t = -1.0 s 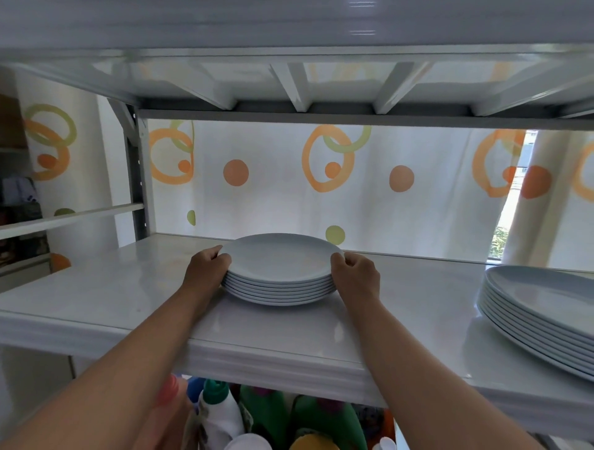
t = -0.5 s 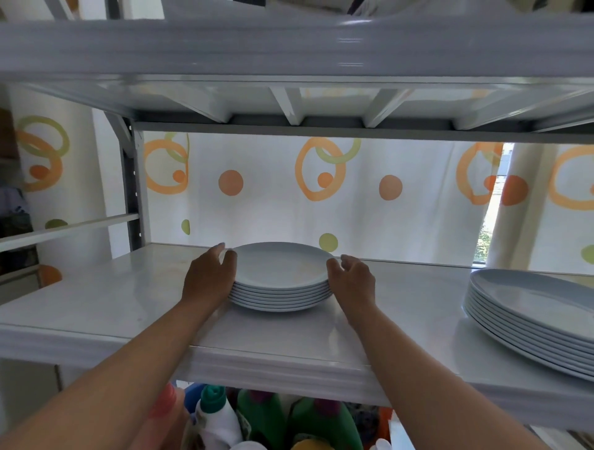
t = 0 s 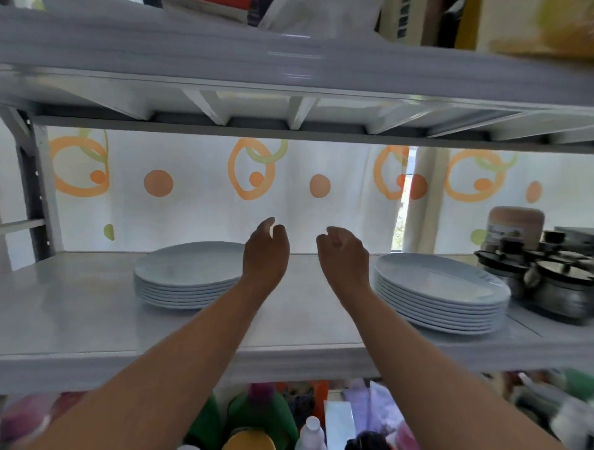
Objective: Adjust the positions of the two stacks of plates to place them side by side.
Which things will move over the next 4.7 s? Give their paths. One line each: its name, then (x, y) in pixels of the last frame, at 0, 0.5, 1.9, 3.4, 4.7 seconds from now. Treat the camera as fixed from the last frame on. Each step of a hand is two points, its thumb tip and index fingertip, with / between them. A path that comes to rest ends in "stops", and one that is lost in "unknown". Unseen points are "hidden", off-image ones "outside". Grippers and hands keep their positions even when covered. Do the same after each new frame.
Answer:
stack of wide pale plates: (193, 275) (193, 275) (193, 275) (208, 274) (209, 274)
stack of smaller pale plates: (441, 291) (441, 291) (330, 272) (318, 270) (321, 271)
left hand: (275, 226)/(274, 215) (390, 258)/(377, 259) (286, 260)/(288, 266) (151, 263)/(164, 263) (149, 253)/(166, 255)
right hand: (323, 233)/(329, 223) (484, 251)/(487, 239) (381, 263)/(377, 263) (370, 264)/(355, 265) (377, 264)/(364, 267)

